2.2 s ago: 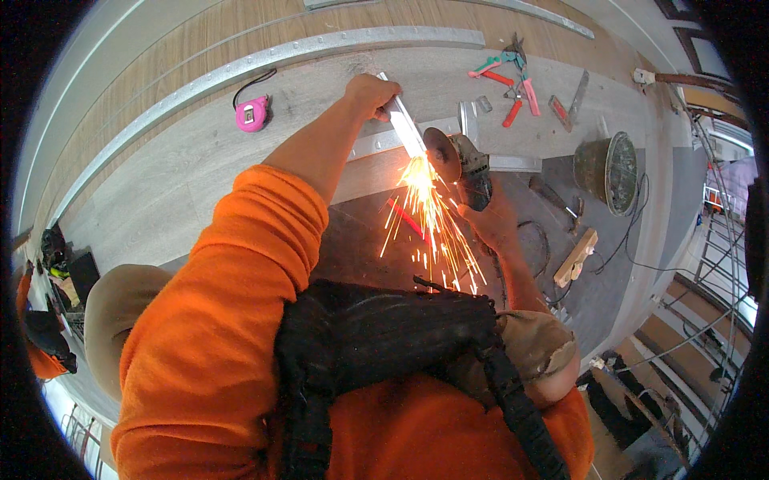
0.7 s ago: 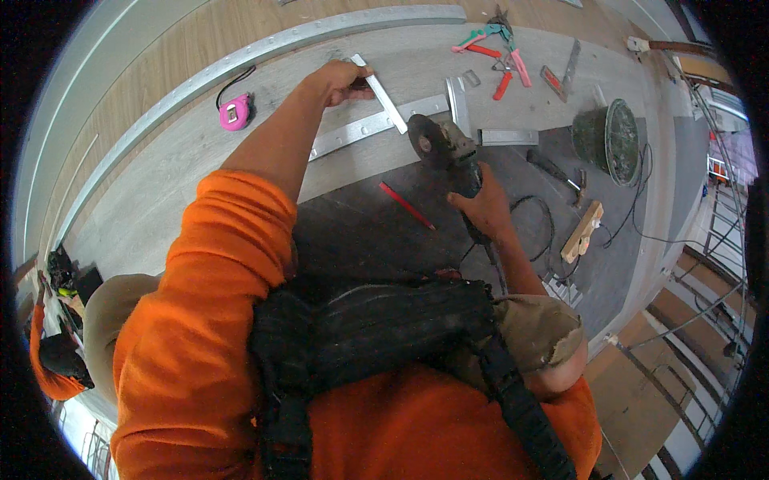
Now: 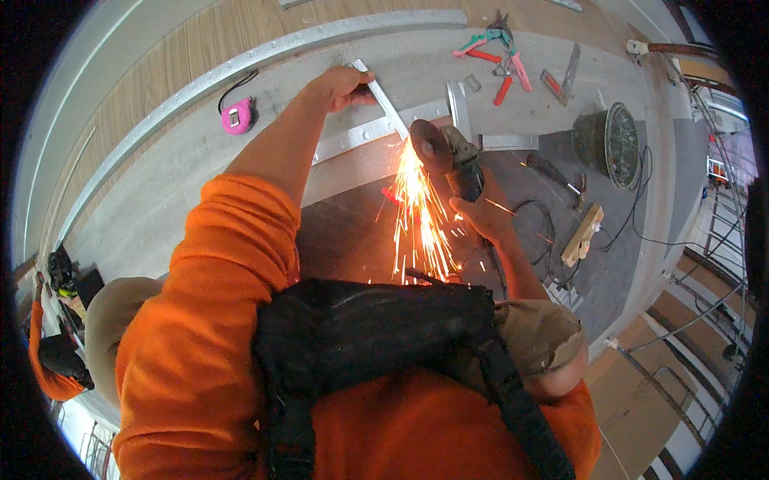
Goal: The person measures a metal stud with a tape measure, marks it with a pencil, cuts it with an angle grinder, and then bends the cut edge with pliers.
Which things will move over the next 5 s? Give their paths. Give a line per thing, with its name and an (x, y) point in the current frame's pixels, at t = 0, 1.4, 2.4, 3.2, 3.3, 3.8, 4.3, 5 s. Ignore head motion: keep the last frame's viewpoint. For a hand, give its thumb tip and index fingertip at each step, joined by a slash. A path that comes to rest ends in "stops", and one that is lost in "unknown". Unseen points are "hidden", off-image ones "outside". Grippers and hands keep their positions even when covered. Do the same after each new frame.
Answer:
angle grinder: (460, 164) (469, 157) (465, 167) (464, 165) (463, 164) (461, 160) (462, 158) (479, 161)
left hand: (373, 72)/(374, 79) (372, 69)/(374, 76) (386, 73)/(381, 84) (386, 74)/(379, 86) (387, 74)/(382, 85) (387, 74)/(383, 82) (389, 74)/(383, 82) (376, 69)/(375, 76)
right hand: (453, 200)/(470, 172) (462, 193)/(487, 164) (457, 203)/(487, 170) (458, 202)/(481, 171) (458, 201)/(480, 169) (457, 196)/(475, 165) (454, 191)/(475, 163) (467, 196)/(497, 167)

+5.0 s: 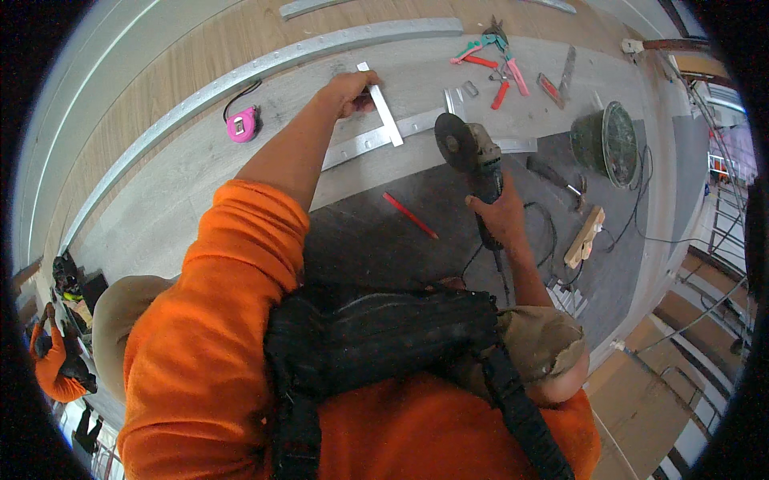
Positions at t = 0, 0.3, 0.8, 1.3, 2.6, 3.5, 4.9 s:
angle grinder: (478, 166) (465, 168) (458, 169) (461, 168) (457, 161) (548, 170) (545, 188)
short metal stud piece: (382, 106) (383, 106) (383, 105) (385, 104) (385, 107) (360, 99) (418, 73)
short metal stud piece: (514, 145) (514, 145) (514, 145) (514, 145) (514, 145) (514, 145) (377, 92)
left hand: (376, 78)/(375, 86) (369, 79)/(371, 84) (373, 80)/(373, 85) (375, 81)/(374, 86) (378, 82)/(378, 88) (341, 80)/(336, 83) (388, 83)/(380, 93)
right hand: (467, 200)/(495, 171) (459, 207)/(487, 175) (454, 205)/(482, 172) (456, 205)/(479, 176) (457, 195)/(473, 166) (531, 196)/(547, 183) (531, 218)/(545, 200)

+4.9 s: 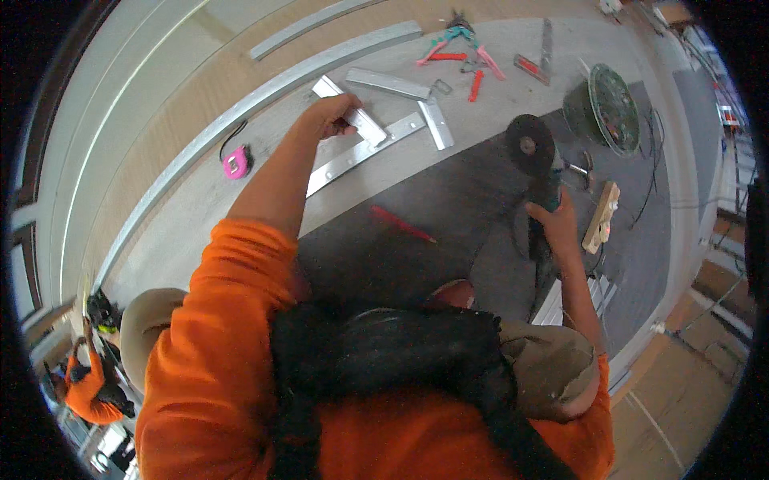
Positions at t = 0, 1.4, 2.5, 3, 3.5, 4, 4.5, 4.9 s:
angle grinder: (540, 174) (557, 57) (536, 102) (455, 163) stops
short metal stud piece: (351, 112) (368, 139) (344, 124) (359, 123) stops
left hand: (364, 100)/(359, 111) (650, 293)/(624, 295) (344, 95)/(332, 114) (359, 97)/(358, 114) (362, 98)/(360, 115) (359, 95)/(361, 114) (361, 98)/(363, 110) (355, 101)/(357, 113)
right hand: (529, 208)/(543, 187) (531, 59)/(546, 66) (526, 136)/(538, 121) (460, 203)/(479, 166) (455, 201)/(476, 164) (456, 200)/(475, 164) (459, 196)/(471, 163) (451, 195)/(464, 162)

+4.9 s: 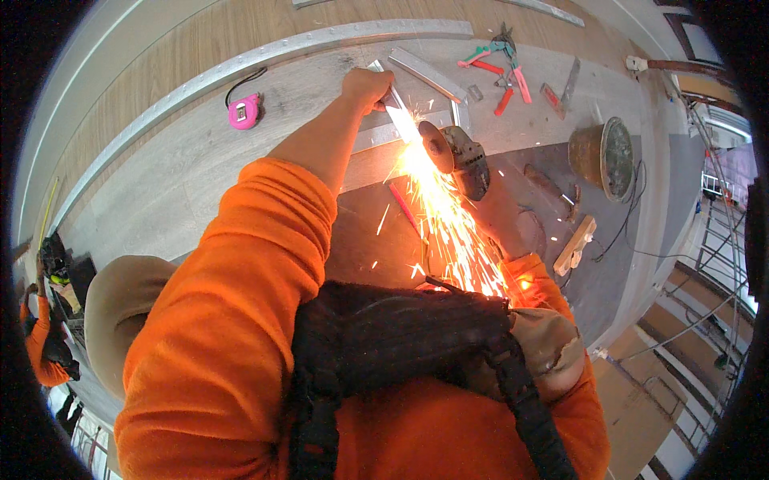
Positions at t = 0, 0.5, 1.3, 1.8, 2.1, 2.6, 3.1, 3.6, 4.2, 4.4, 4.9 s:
right hand: (457, 195)/(475, 166) (460, 194)/(484, 171) (466, 199)/(492, 171) (456, 207)/(482, 175) (455, 203)/(480, 173) (454, 202)/(477, 172) (454, 200)/(474, 170) (455, 194)/(473, 161) (454, 191)/(472, 158) (459, 192)/(481, 162) (466, 199)/(491, 173)

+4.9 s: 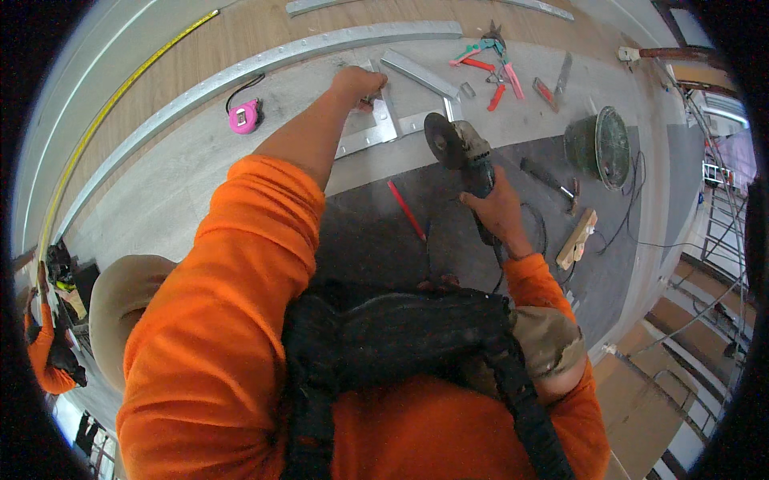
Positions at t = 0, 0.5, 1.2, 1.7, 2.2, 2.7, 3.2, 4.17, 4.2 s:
left hand: (385, 82)/(373, 93) (387, 80)/(381, 91) (393, 81)/(388, 90) (389, 83)/(386, 90) (391, 85)/(387, 91) (392, 86)/(385, 94) stops
right hand: (464, 196)/(487, 169) (457, 198)/(479, 171) (456, 199)/(477, 171) (455, 196)/(474, 171) (454, 190)/(471, 161) (453, 189)/(474, 161) (464, 191)/(486, 167) (471, 202)/(498, 178) (470, 202)/(497, 178)

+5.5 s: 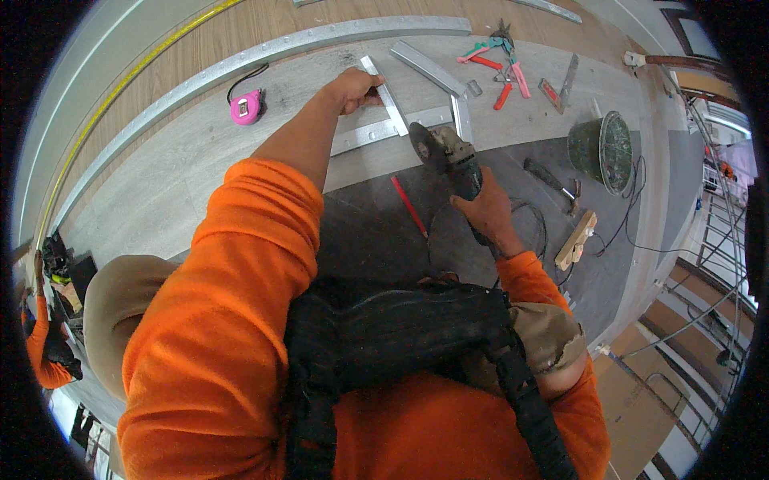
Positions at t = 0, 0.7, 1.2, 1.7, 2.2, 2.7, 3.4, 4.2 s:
angle grinder: (457, 162) (457, 162) (458, 161) (460, 160) (459, 153) (454, 151) (490, 154) (502, 167)
left hand: (382, 76)/(384, 82) (383, 75)/(385, 81) (383, 75)/(385, 82) (386, 76)/(388, 82) (383, 76)/(386, 83) (382, 76)/(385, 83) (369, 81)/(370, 88) (367, 100)/(381, 79)
right hand: (453, 199)/(477, 168) (454, 198)/(477, 168) (454, 198)/(475, 167) (458, 193)/(475, 162) (456, 190)/(473, 160) (452, 186)/(471, 155) (478, 187)/(501, 164) (489, 200)/(512, 183)

